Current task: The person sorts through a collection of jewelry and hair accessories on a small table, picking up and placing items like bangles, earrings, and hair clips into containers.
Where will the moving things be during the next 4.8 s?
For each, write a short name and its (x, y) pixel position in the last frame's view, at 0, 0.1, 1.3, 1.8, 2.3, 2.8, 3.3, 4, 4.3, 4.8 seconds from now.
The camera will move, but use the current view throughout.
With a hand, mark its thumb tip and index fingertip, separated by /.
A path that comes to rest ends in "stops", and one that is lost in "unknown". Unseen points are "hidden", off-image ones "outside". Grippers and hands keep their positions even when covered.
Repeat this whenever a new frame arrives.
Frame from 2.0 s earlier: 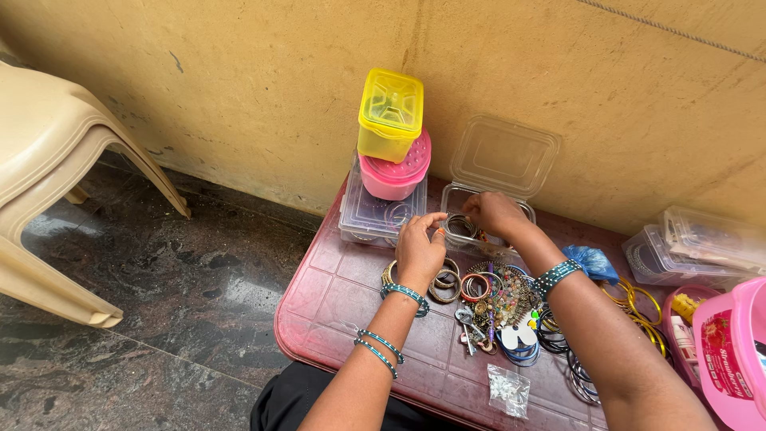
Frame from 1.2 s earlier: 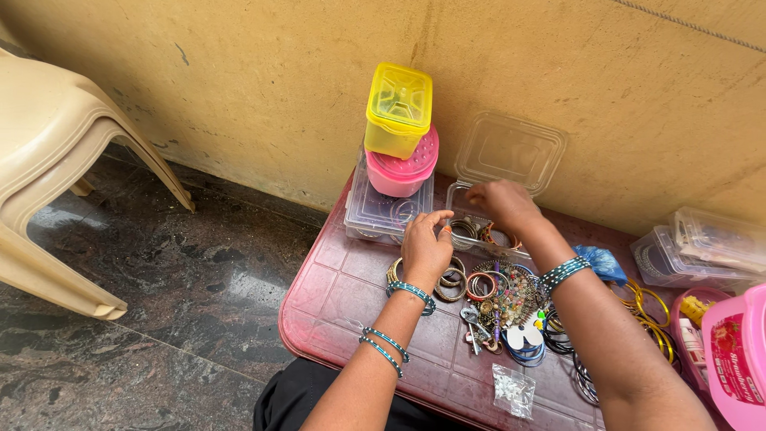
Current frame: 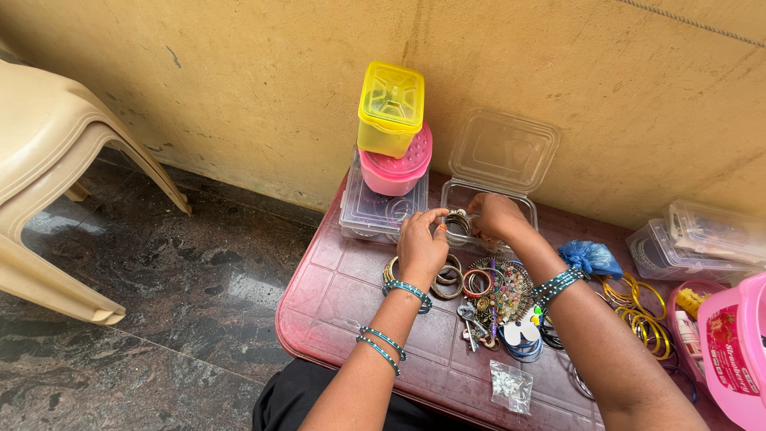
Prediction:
cream bangle stack: (448, 279) (448, 279) (448, 279) (448, 279) (448, 279) (442, 270) (455, 260) (469, 248) stops
left hand: (444, 228)/(447, 214) (444, 227)/(447, 214) (438, 223)/(441, 207) (437, 224)/(439, 208) (429, 217)/(430, 201) (428, 219)/(430, 203) (439, 217)/(442, 210) (470, 262)/(480, 234) (470, 264)/(472, 218) (469, 265)/(465, 217)
right hand: (475, 227)/(471, 214) (477, 227)/(472, 214) (483, 228)/(472, 225) (482, 225)/(471, 224) (455, 281)/(457, 275) (434, 288)/(446, 279) (453, 274)/(458, 270) (468, 272)/(471, 260) (466, 274)/(472, 261) (452, 278)/(472, 233)

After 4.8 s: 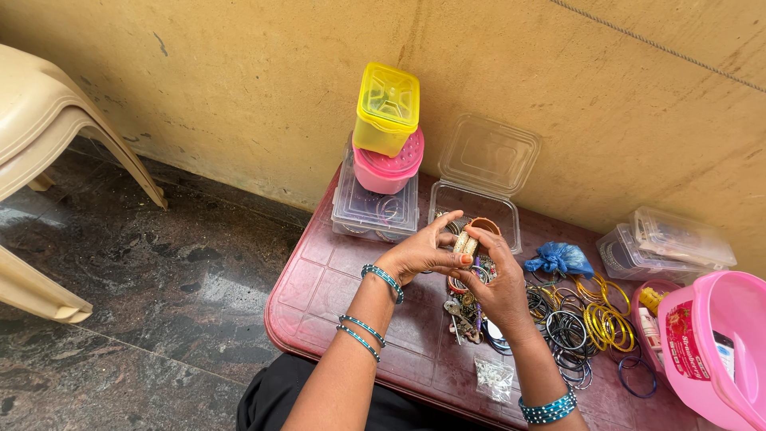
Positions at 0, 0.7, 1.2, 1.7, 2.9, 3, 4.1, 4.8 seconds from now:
cream bangle stack: (466, 245) (468, 212) (446, 217) (448, 218) (455, 225) stops
ornate gold bangle stack: (411, 263) (411, 263) (411, 263) (411, 263) (404, 262) (403, 263) (548, 299) (575, 318)
left hand: (466, 259)/(459, 213) (435, 214)/(426, 205) (436, 216)/(428, 206) (436, 216)/(427, 206) (414, 207)/(410, 195) (414, 207)/(411, 195) (485, 262)/(485, 240) (506, 280)/(489, 248)
right hand: (450, 271)/(469, 228) (464, 225)/(464, 203) (447, 232)/(444, 211) (440, 225)/(453, 211) (400, 294)/(399, 281) (399, 293)/(400, 281) (509, 300)/(513, 296) (514, 309)/(530, 269)

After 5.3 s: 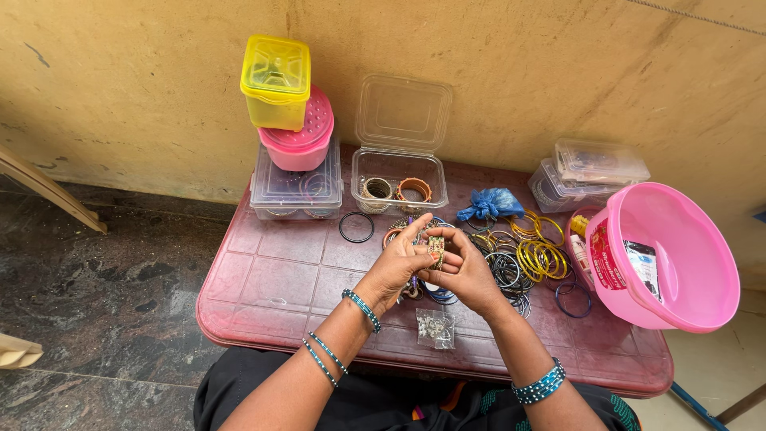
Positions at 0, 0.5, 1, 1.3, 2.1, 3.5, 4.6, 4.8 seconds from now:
ornate gold bangle stack: (436, 250) (429, 255) (427, 254) (429, 253) (442, 175) (421, 189) (425, 185) (425, 185)
left hand: (438, 252)/(428, 215) (432, 251)/(415, 216) (429, 252)/(415, 215) (428, 250)/(416, 216) (369, 200)/(358, 182) (367, 198)/(357, 180) (370, 196)/(371, 190) (373, 203)/(375, 198)
right hand: (421, 275)/(428, 235) (413, 281)/(425, 236) (414, 278)/(424, 235) (414, 277)/(424, 237) (428, 193)/(435, 154) (418, 192)/(405, 173) (481, 221)/(474, 210) (517, 239)/(510, 230)

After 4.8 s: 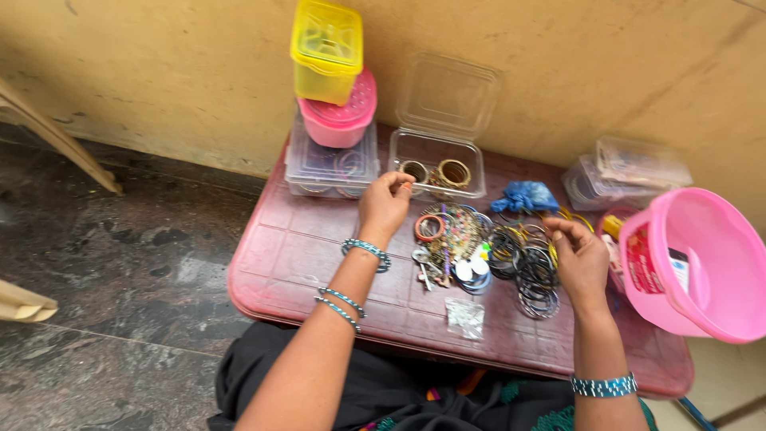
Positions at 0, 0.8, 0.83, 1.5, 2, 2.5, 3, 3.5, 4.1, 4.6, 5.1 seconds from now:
red bangles with gold dangle: (429, 227) (441, 221) (441, 221) (446, 215) (476, 207) (430, 166) (410, 160) (411, 167) (410, 166) stops
silver bangles: hidden hidden hidden hidden hidden (447, 225) (447, 225) (447, 225) (441, 227) (401, 248) (401, 248)
left hand: (409, 185)/(411, 180) (447, 224)/(447, 211) (447, 225)/(448, 210) (445, 211)/(442, 185) (468, 209)/(471, 172) (428, 173)/(429, 138) (419, 166)/(417, 141) (423, 170)/(423, 147) (421, 172)/(421, 150) stops
right hand: (553, 234)/(546, 224) (506, 234)/(502, 227) (504, 235)/(500, 228) (503, 234)/(499, 230) (482, 239)/(484, 216) (520, 226)/(521, 210) (483, 243)/(478, 234) (463, 243)/(450, 230) (452, 242)/(449, 234) (454, 244)/(454, 227) (447, 272)/(460, 275)

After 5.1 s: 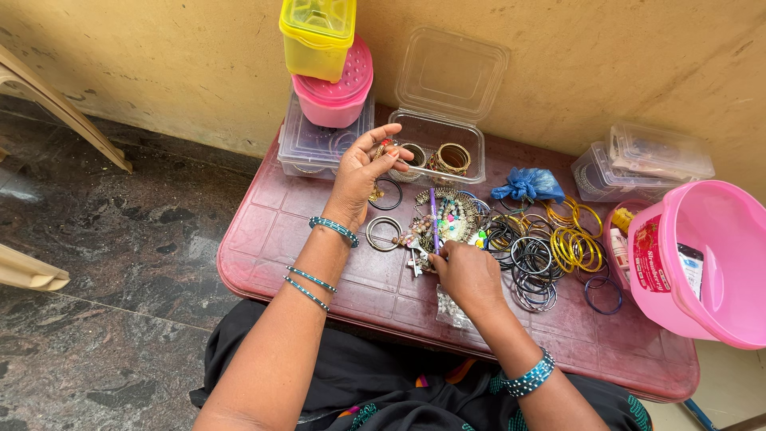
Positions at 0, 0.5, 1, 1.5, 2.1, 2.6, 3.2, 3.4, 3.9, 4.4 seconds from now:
red bangles with gold dangle: (385, 147) (383, 147) (379, 143) (375, 139) (370, 134) (369, 134) (376, 136) (375, 138) (412, 168) (420, 196)
purple pen: (434, 224) (357, 240) (308, 297) (279, 283) (281, 281) (341, 329) (404, 223) (402, 235) stops
left hand: (397, 151)/(399, 128) (396, 151)/(398, 128) (391, 147)/(393, 124) (387, 141)/(389, 119) (382, 136)/(381, 114) (380, 137)/(381, 115) (386, 138)/(389, 117) (387, 141)/(388, 119) (423, 171)/(433, 155) (436, 203)/(450, 191)
right hand: (430, 258)/(444, 261) (398, 248)/(403, 236) (367, 307)/(352, 296) (334, 326)/(325, 301) (338, 324)/(318, 305) (336, 319)/(326, 302) (415, 237)/(401, 203) (467, 215)/(458, 189) (471, 235)/(456, 222) (471, 238)/(454, 221)

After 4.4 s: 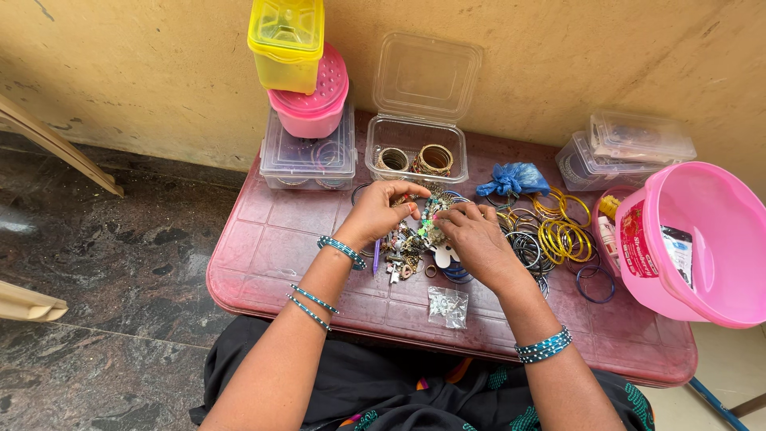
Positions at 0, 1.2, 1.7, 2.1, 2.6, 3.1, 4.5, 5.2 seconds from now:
red bangles with gold dangle: (401, 201) (412, 187) (424, 196) (424, 198) (413, 194) (394, 182) (387, 175) (439, 221)
large pink tub with red label: (697, 243) (697, 243) (697, 243) (697, 243) (699, 244) (564, 169) (696, 228) (679, 229)
left hand: (416, 207)/(430, 194) (416, 185)/(426, 165) (417, 186)/(432, 162) (416, 186)/(432, 167) (407, 184)/(423, 163) (387, 173)/(399, 151) (378, 165)/(392, 143) (437, 221)/(454, 188)
right hand: (455, 238)/(437, 223) (475, 213)/(475, 199) (453, 219)/(454, 205) (470, 203)/(474, 185) (632, 242)/(649, 228) (516, 213)/(522, 216) (602, 206)/(647, 189) (445, 231)/(445, 215)

